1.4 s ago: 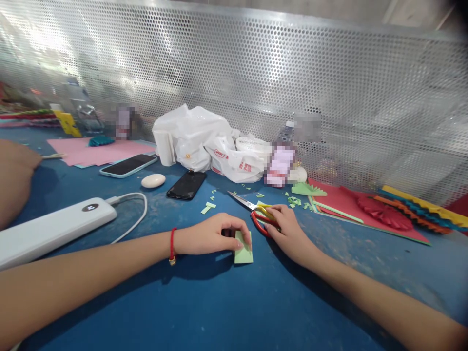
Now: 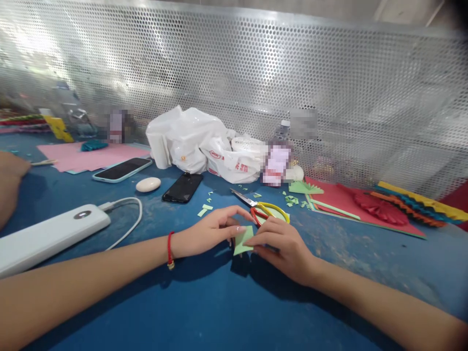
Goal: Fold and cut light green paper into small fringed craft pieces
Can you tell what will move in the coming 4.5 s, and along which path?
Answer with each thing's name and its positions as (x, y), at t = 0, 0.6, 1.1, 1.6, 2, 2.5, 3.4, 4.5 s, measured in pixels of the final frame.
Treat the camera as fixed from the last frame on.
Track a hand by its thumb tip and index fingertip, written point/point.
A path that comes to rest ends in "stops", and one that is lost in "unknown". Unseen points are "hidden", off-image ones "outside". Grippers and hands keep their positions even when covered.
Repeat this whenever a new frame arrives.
small light green paper square: (244, 241) (247, 237) (244, 243) (242, 245) (253, 233) (244, 258) (230, 233) (242, 257)
left hand: (247, 229)/(254, 223) (244, 235)/(256, 219) (242, 231)/(250, 223) (245, 238)/(250, 223) (251, 243)/(254, 236) (249, 244)/(246, 243) (233, 212)/(238, 205) (254, 252)/(240, 259)
right hand: (254, 245)/(246, 247) (250, 237)/(257, 240) (256, 245)/(251, 247) (253, 253)/(247, 251) (262, 236)/(261, 237) (252, 251)/(252, 258) (242, 297)/(253, 301) (249, 251)/(254, 258)

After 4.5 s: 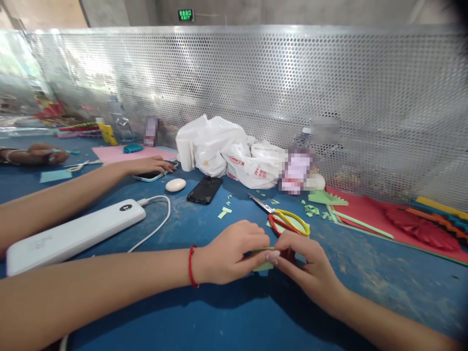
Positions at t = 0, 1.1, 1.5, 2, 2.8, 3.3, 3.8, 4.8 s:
small light green paper square: (263, 261) (264, 267) (265, 253) (263, 256) (263, 256) (257, 264) (262, 258) (264, 252)
left hand: (276, 257)/(260, 263) (276, 252)/(256, 262) (272, 238)/(252, 253) (274, 243)/(259, 254) (273, 236)/(261, 247) (275, 248)/(257, 260) (273, 245)/(268, 252) (275, 248)/(249, 251)
right hand: (270, 256)/(275, 263) (268, 263)/(275, 274) (271, 250)/(275, 260) (269, 255)/(274, 265) (270, 253)/(274, 263) (268, 264)/(271, 277) (270, 255)/(272, 260) (280, 236)/(281, 246)

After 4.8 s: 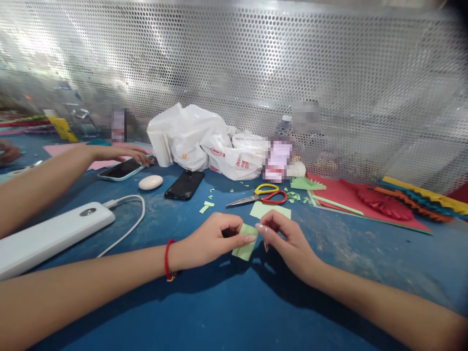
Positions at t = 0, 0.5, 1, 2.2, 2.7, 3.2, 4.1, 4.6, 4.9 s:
small light green paper square: (245, 243) (247, 238) (250, 249) (251, 246) (254, 245) (253, 242) (255, 236) (250, 235) (250, 235)
left hand: (255, 238)/(230, 243) (250, 225)/(229, 236) (245, 242)/(254, 221) (262, 303)/(264, 243) (260, 303)/(263, 244) (261, 300)/(263, 243) (262, 304)/(265, 243) (244, 278)/(270, 248) (232, 288)/(266, 253)
right hand: (259, 225)/(262, 235) (261, 221)/(266, 258) (253, 233)/(249, 227) (264, 230)/(251, 221) (265, 234)/(252, 220) (266, 228)/(260, 223) (283, 200)/(285, 193) stops

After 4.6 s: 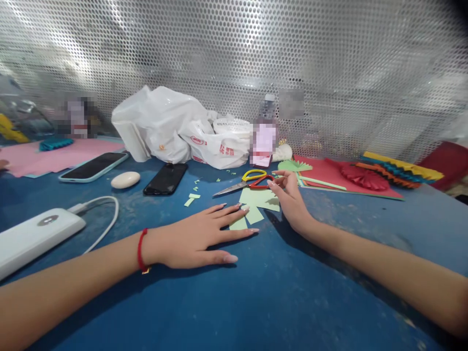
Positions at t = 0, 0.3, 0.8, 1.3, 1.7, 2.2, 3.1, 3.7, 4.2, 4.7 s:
small light green paper square: (238, 223) (238, 224) (237, 220) (238, 223) (230, 217) (222, 210) (238, 236) stops
left hand: (233, 266)/(258, 234) (223, 278)/(255, 239) (225, 276)/(254, 228) (227, 269)/(254, 228) (229, 241)/(248, 217) (230, 210)/(233, 197) (243, 239)/(243, 193) (241, 237)/(249, 205) (244, 239)/(250, 206) (244, 236)/(249, 200)
right hand: (270, 181)/(276, 176) (269, 182)/(274, 177) (267, 183)/(273, 178) (266, 183)/(273, 178) (264, 184)/(270, 178) (268, 179)/(268, 179) (240, 230)/(248, 243) (238, 226)/(247, 237) (239, 224)/(244, 237) (236, 233)/(244, 234)

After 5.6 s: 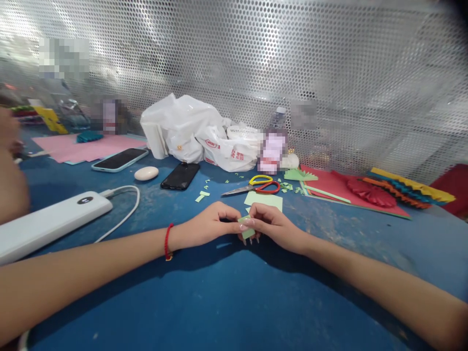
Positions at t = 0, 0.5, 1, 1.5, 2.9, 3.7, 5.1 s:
small light green paper square: (246, 228) (245, 229) (245, 227) (246, 219) (253, 227) stops
right hand: (244, 221)/(251, 227) (244, 221)/(251, 230) (243, 224)/(249, 233) (249, 208)/(257, 226) (249, 211)/(257, 229) (247, 209)/(253, 224) (245, 212)/(253, 225)

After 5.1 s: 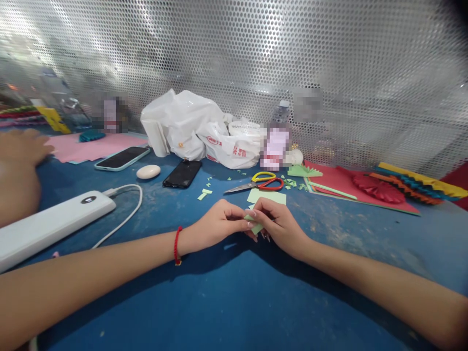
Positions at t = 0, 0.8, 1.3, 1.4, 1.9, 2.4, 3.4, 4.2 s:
small light green paper square: (254, 223) (258, 221) (248, 212) (245, 208) (245, 214) (242, 229) (242, 223) (244, 225)
left hand: (256, 225)/(259, 233) (258, 221)/(259, 233) (250, 211)/(250, 225) (247, 208)/(247, 223) (246, 208)/(244, 222) (252, 213)/(239, 227) (253, 214)/(245, 224) (252, 213)/(245, 223)
right hand: (249, 211)/(257, 224) (257, 210)/(260, 221) (251, 210)/(253, 218) (250, 208)/(254, 219) (250, 212)/(256, 221) (246, 223)/(251, 227) stops

